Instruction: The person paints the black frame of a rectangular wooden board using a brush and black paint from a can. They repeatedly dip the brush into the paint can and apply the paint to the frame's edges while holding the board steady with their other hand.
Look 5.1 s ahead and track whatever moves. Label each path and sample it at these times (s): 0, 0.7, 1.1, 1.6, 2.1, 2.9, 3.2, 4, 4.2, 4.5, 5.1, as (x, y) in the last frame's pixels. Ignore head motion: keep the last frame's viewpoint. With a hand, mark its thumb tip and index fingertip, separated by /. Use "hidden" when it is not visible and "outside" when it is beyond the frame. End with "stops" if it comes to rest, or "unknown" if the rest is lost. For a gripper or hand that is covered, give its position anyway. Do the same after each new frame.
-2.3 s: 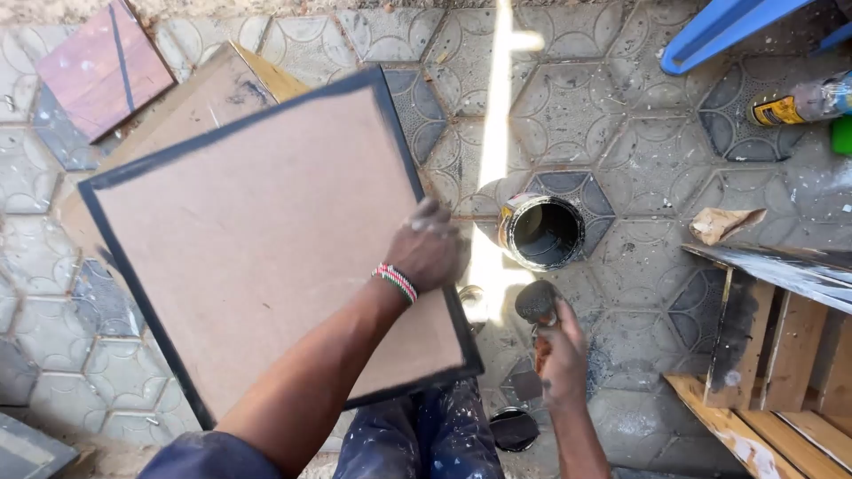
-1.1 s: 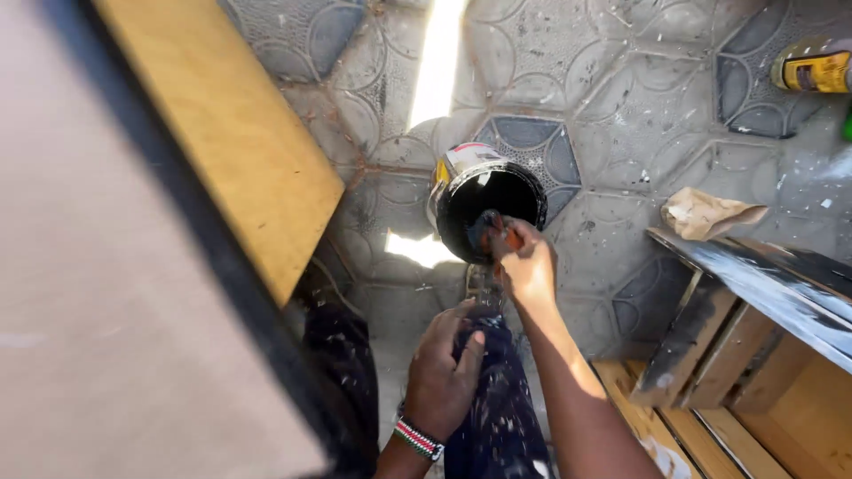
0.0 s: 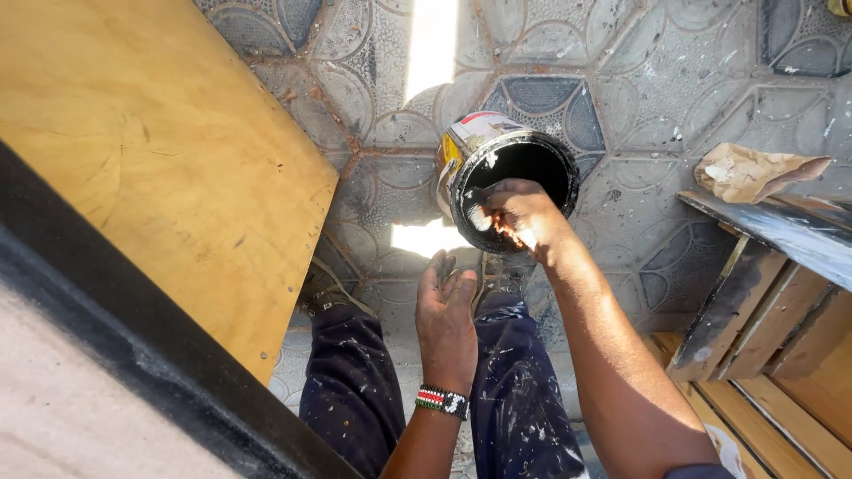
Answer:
black-framed wooden board: (93, 386) (93, 386) (93, 386) (93, 386) (93, 386) outside outside outside outside outside outside
orange rag paint pad with black tip: (487, 217) (497, 230) (506, 219) (512, 245) (466, 433) (437, 425) outside hidden hidden (371, 380) hidden
left hand: (473, 274)/(444, 254) (458, 275)/(441, 252) (454, 280)/(458, 262) (479, 295)/(483, 284) (139, 461)/outside outside outside unknown
right hand: (484, 204)/(482, 202) (487, 224)/(491, 224) (513, 210)/(509, 211) (509, 239)/(507, 239) (483, 441)/(470, 382) (446, 408)/(451, 395) outside unknown

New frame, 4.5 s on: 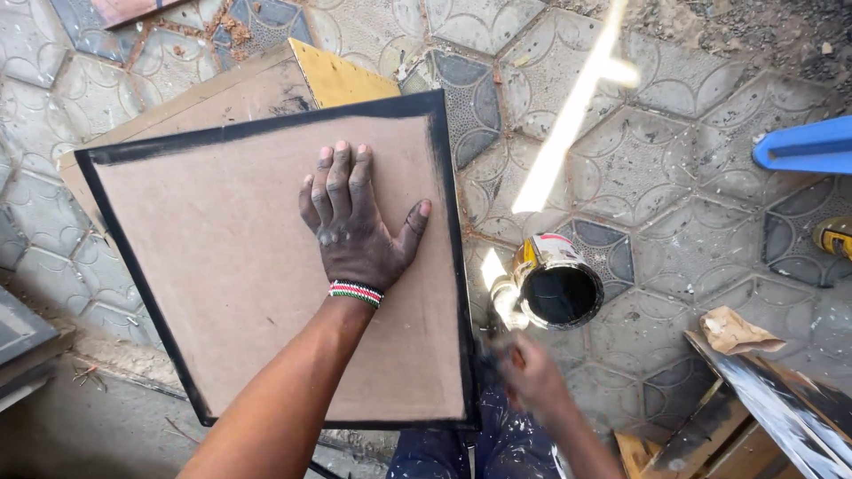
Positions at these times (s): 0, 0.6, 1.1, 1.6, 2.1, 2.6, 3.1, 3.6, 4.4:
black-framed wooden board: (286, 273) (276, 273) (291, 274) (277, 284) (276, 288) (283, 285) (284, 284) (290, 267) (303, 318)
orange rag paint pad with black tip: (497, 361) (448, 153) (512, 448) (487, 366) (468, 115) (505, 143) (452, 114) (490, 399) outside
left hand: (427, 203)/(363, 152) (395, 210)/(359, 154) (408, 204)/(371, 180) (417, 227)/(367, 179) (430, 233)/(375, 181) (429, 230)/(375, 177) (415, 231)/(379, 178) (416, 218)/(380, 173) (379, 442)/(393, 437)
right hand: (498, 363)/(493, 353) (465, 161)/(464, 155) (508, 445)/(508, 432) (475, 349)/(465, 360) (474, 95)/(447, 114) (516, 129)/(516, 130) (459, 118)/(456, 109) (496, 406)/(518, 417) (506, 477)/(494, 453)

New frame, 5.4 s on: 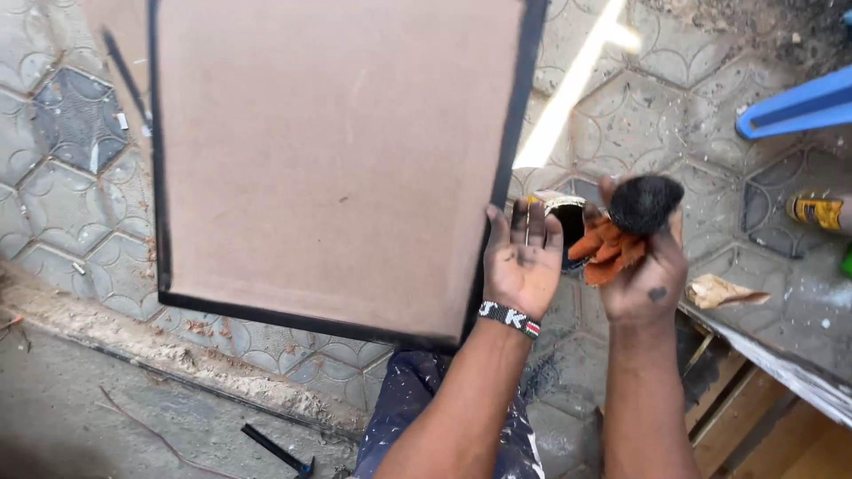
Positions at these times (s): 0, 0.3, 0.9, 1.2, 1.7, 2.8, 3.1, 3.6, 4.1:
black-framed wooden board: (333, 153) (322, 209) (322, 209) (322, 209) (322, 209) (274, 136) (272, 152) (312, 186) (344, 178)
orange rag paint pad with black tip: (632, 220) (552, 271) (543, 231) (546, 237) (541, 258) (530, 273) (516, 241) outside (533, 66)
left hand: (495, 214)/(499, 209) (531, 286)/(534, 280) (526, 275)/(526, 273) (519, 269)/(519, 270) (527, 270)/(526, 270) (472, 131)/(461, 115) (456, 95)/(424, 55) (466, 111)/(427, 36) (469, 100)/(428, 31)
right hand: (655, 211)/(657, 186) (563, 269)/(563, 264) (543, 220)/(541, 225) (550, 227)/(550, 233) (538, 242)/(547, 251) (550, 266)/(537, 243) (519, 242)/(525, 238) outside (554, 56)/(553, 58)

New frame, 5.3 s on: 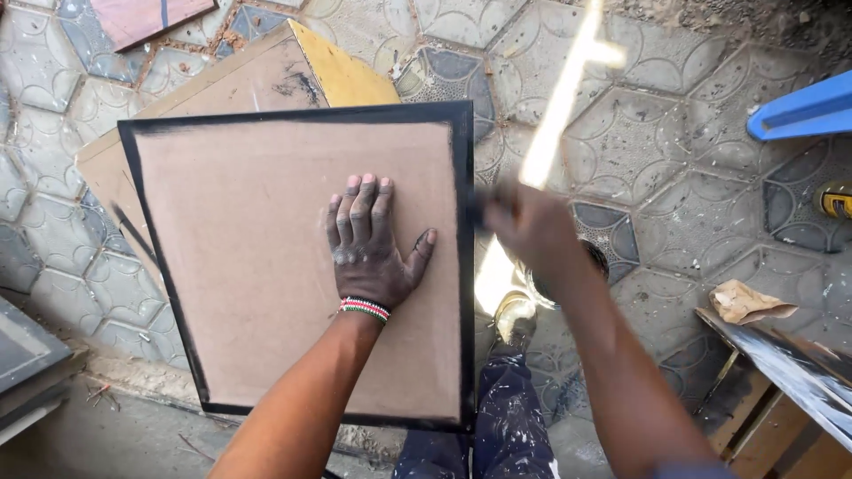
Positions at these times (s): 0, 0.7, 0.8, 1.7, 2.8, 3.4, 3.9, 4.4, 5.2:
black-framed wooden board: (313, 266) (309, 257) (306, 258) (305, 240) (318, 247) (313, 241) (301, 244) (310, 259) (329, 257)
orange rag paint pad with black tip: (482, 210) (489, 230) (491, 322) (490, 251) (478, 332) (478, 320) (457, 181) (508, 448) (475, 80)
left hand: (435, 231)/(388, 181) (429, 231)/(388, 184) (427, 227)/(387, 182) (426, 231)/(385, 184) (422, 218)/(389, 183) (425, 218)/(385, 177) (413, 223)/(380, 178) (419, 220)/(383, 184) (433, 248)/(386, 199)
right hand: (487, 214)/(497, 213) (494, 225)/(494, 218) (493, 321)/(490, 306) (494, 241)/(464, 227) (492, 319)/(492, 311) (494, 305)/(519, 284) (464, 195)/(466, 189) (506, 447)/(509, 434) (491, 70)/(492, 90)

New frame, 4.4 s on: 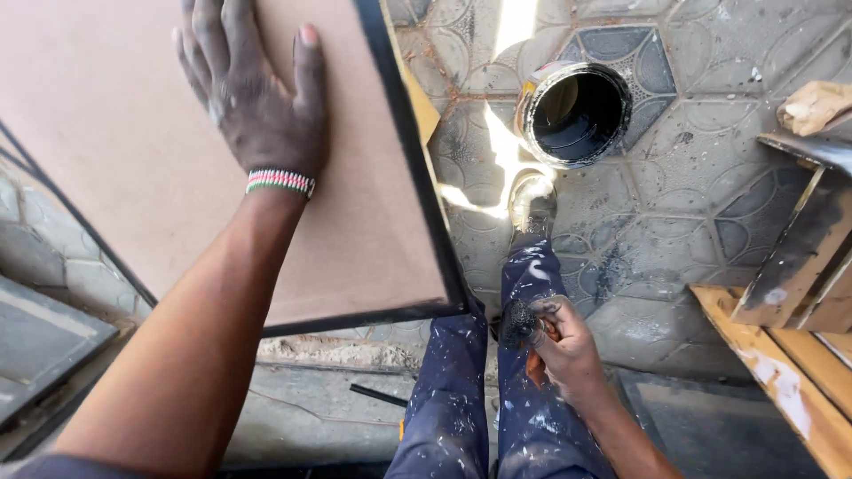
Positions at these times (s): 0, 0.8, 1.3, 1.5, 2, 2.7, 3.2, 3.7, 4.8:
black-framed wooden board: (213, 146) (214, 119) (210, 99) (216, 109) (222, 152) (217, 220) (228, 230) (214, 233) (196, 121)
orange rag paint pad with black tip: (523, 330) outside (451, 152) (482, 270) (489, 319) (495, 364) (423, 395) (523, 306) outside
left hand: (306, 34)/outside (338, 72)/(243, 6) (328, 65)/(245, 4) (322, 63)/(243, 4) (324, 68)/(252, 18) (405, 297)/(377, 259) (287, 311)/(297, 295) (411, 320)/(425, 337) (408, 145)/(348, 191)
right hand: (520, 329)/(523, 315) outside (425, 132)/(420, 157) (477, 265)/(481, 269) (488, 307)/(490, 303) (502, 351)/(490, 335) (429, 384)/(423, 362) (524, 298)/(526, 280) outside

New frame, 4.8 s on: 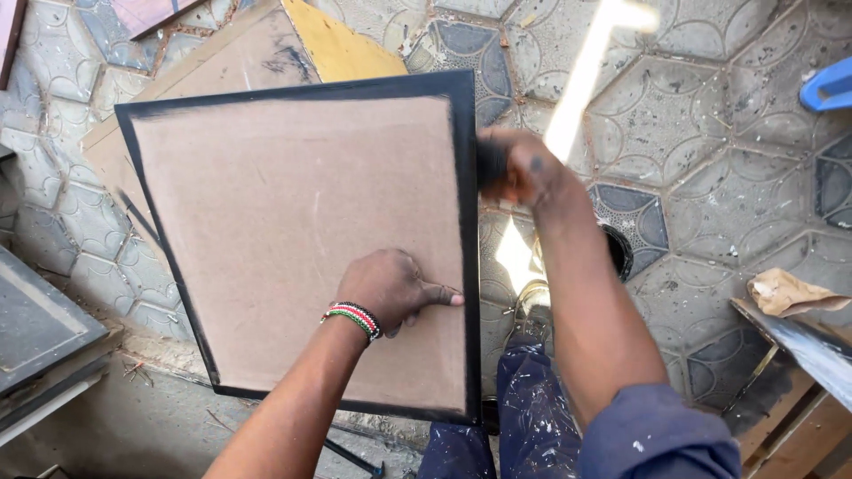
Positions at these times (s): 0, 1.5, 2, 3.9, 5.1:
black-framed wooden board: (313, 246) (346, 257) (345, 260) (365, 274) (288, 251)
orange rag paint pad with black tip: (491, 164) (455, 463) (574, 359) (581, 275) (479, 183)
left hand: (464, 296)/(411, 320) (360, 386)/(363, 376) (468, 337)/(493, 323) (540, 315)/(547, 312) (400, 221)/(334, 189)
right hand: (483, 149)/(471, 155) (470, 459)/(463, 436) (579, 360)/(578, 309) (574, 265)/(581, 270) (483, 176)/(491, 189)

